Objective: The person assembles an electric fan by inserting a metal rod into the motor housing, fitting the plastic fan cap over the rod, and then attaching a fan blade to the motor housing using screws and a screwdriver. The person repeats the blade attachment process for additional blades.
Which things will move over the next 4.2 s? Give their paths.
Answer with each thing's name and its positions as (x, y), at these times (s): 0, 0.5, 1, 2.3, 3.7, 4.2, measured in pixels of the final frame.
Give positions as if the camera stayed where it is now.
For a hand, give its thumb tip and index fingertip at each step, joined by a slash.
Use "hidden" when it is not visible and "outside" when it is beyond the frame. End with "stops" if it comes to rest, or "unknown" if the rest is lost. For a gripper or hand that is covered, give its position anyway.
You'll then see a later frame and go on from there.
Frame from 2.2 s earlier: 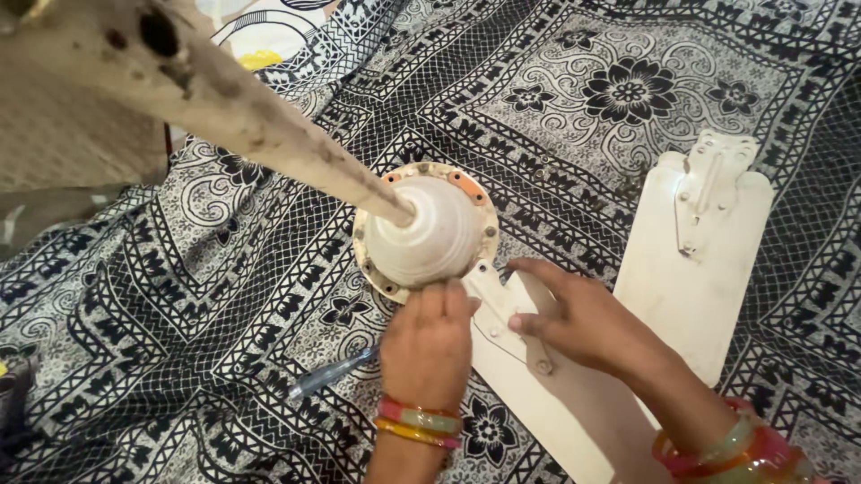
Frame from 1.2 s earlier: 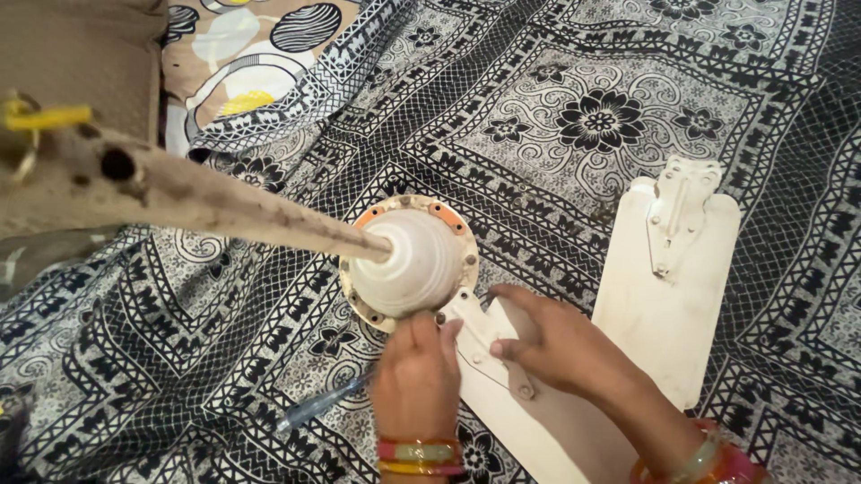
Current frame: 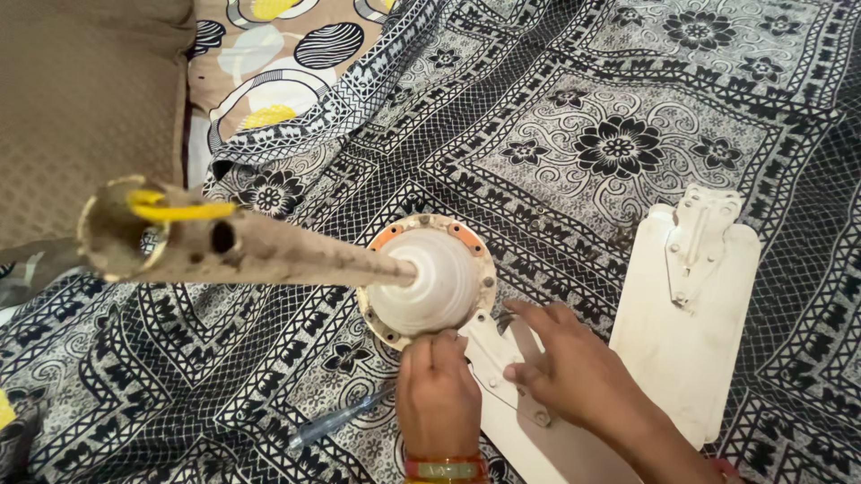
blue-handled screwdriver: (342, 418) (370, 412) (398, 380) (430, 345) hidden hidden
white fan blade with bracket: (552, 440) (536, 438) (560, 404) (562, 396) (543, 425) (543, 428)
left hand: (459, 340)/(451, 336) (374, 434)/(354, 412) (417, 402)/(406, 372) (454, 372)/(426, 355) (449, 372)/(442, 354) (455, 354)/(447, 341)
right hand: (510, 372)/(512, 300) (483, 375)/(466, 341) (459, 387)/(464, 368) (461, 383)/(446, 341) (483, 351)/(502, 305) (484, 354)/(502, 302)

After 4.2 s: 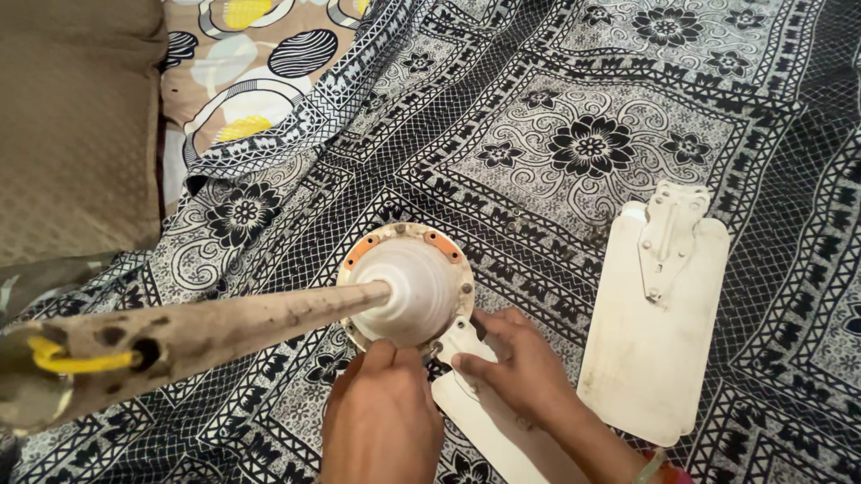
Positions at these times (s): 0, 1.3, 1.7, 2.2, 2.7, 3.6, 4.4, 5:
blue-handled screwdriver: hidden hidden hidden hidden hidden hidden (411, 385) (383, 263)
left hand: (423, 369)/(416, 354) (418, 358)/(417, 398) (421, 378)/(413, 388) (438, 364)/(429, 387) (422, 370)/(421, 389) (411, 380)/(412, 392) (419, 399)/(401, 377) (386, 261)/(383, 248)
right hand: (458, 362)/(477, 308) (456, 361)/(477, 311) (457, 360)/(475, 312) (458, 362)/(473, 310) (455, 361)/(474, 310) (459, 363)/(476, 312) (471, 328)/(465, 303) (454, 372)/(451, 313)

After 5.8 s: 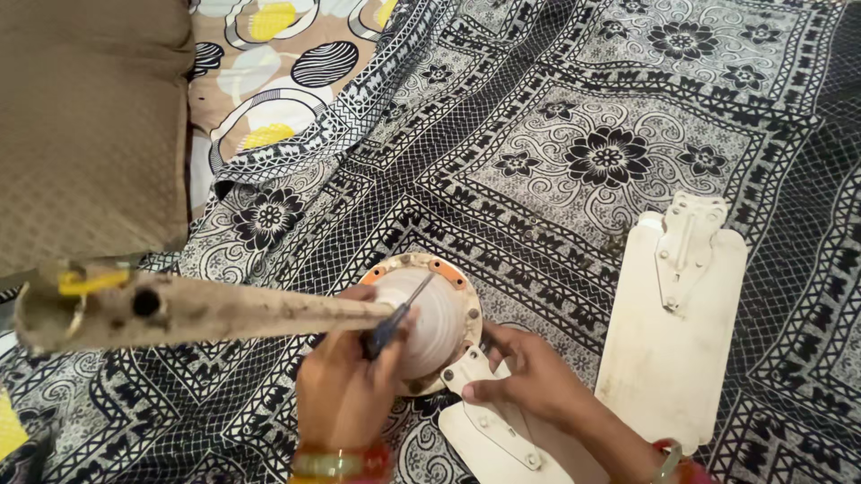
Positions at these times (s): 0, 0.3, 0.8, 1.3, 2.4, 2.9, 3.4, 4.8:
blue-handled screwdriver: (391, 325) (364, 420) (398, 422) (417, 418) (527, 305) (484, 378) (440, 429) (429, 413)
white fan blade with bracket: (519, 450) (478, 433) (482, 437) (494, 439) (556, 443) (556, 443) (556, 443) (543, 447)
small metal screw: hidden hidden hidden hidden hidden (496, 335) (475, 346) (463, 347)
left hand: (403, 318)/(373, 298) (357, 420)/(341, 424) (408, 415)/(392, 410) (421, 418)/(405, 409) (528, 319)/(520, 315) (490, 394)/(482, 385) (441, 448)/(432, 437) (433, 426)/(425, 406)
right hand: (467, 399)/(469, 329) (456, 468)/(503, 342) (478, 480)/(490, 343) (485, 472)/(489, 342) (584, 292)/(572, 261) (498, 337)/(490, 326) (488, 356)/(484, 341) (475, 359)/(464, 337)

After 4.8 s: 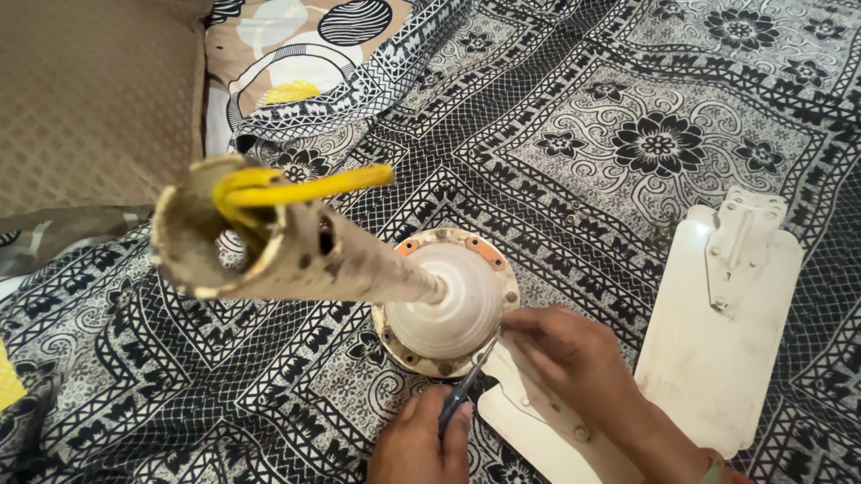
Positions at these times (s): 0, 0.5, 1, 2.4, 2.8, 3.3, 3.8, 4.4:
blue-handled screwdriver: (457, 395) (464, 378) (483, 375) hidden hidden hidden hidden hidden
white fan blade with bracket: (572, 438) (574, 436) (573, 447) (590, 468) stops
left hand: (463, 409)/(452, 388) (464, 398)/(448, 366) (482, 395)/(470, 373) (531, 338)/(528, 325) (529, 342)/(529, 331) (526, 347)/(537, 339) (527, 351)/(555, 341) (538, 342)/(544, 331)

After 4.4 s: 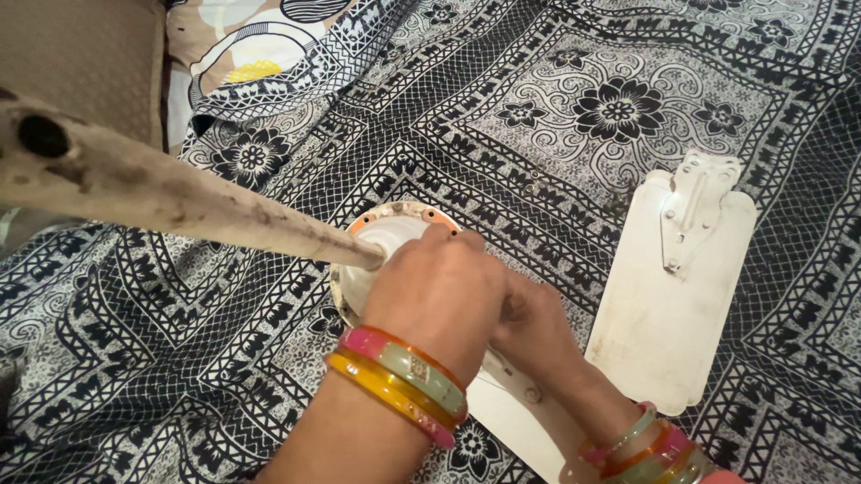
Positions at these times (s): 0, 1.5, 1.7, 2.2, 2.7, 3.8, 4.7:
blue-handled screwdriver: hidden (402, 366) (391, 395) (397, 384) (393, 376) (428, 326) hidden
white fan blade with bracket: (534, 421) (522, 399) (515, 397) (515, 400) (515, 400) (524, 400) (544, 427)
left hand: (469, 299)/(475, 288) (409, 375)/(394, 350) (406, 394)/(388, 379) (409, 386)/(393, 373) (405, 377)/(389, 362) (426, 346)/(418, 330) (442, 304)/(440, 303)
right hand: (461, 314)/(464, 279) (482, 294)/(472, 279) (477, 299)/(467, 285) (474, 305)/(462, 290) (463, 311)/(455, 298) (460, 312)/(467, 278) (469, 309)/(468, 279)

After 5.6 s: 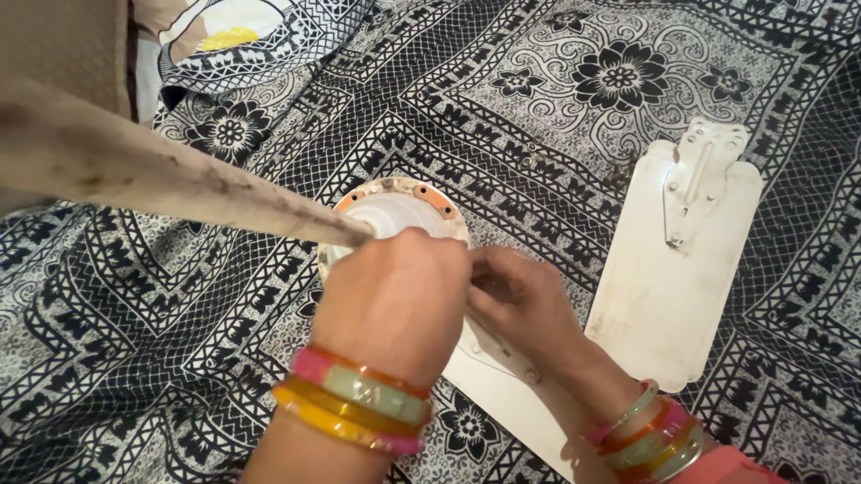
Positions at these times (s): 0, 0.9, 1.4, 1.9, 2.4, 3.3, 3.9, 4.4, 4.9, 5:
blue-handled screwdriver: hidden (428, 304) hidden hidden hidden hidden hidden (400, 342) (400, 323) (403, 322)
white fan blade with bracket: (538, 403) (537, 400) (542, 399) (537, 402) (550, 400) (549, 403) (536, 398) (522, 391) stops
left hand: (429, 276)/(426, 281) (423, 322)/(406, 319) (428, 297)/(420, 300) (445, 274)/(443, 274) (452, 271)/(456, 267) (472, 286)/(477, 289) (418, 312)/(418, 303) (405, 354)/(391, 338) (410, 328)/(398, 312) (411, 326)/(398, 312)
right hand: (463, 290)/(460, 263) (452, 295)/(450, 273) (454, 292)/(450, 272) (465, 294)/(457, 274) (487, 305)/(491, 272) (491, 303)/(472, 289) (453, 294)/(452, 279) (447, 293)/(452, 277) (450, 289)/(454, 272) (457, 287)/(449, 268)

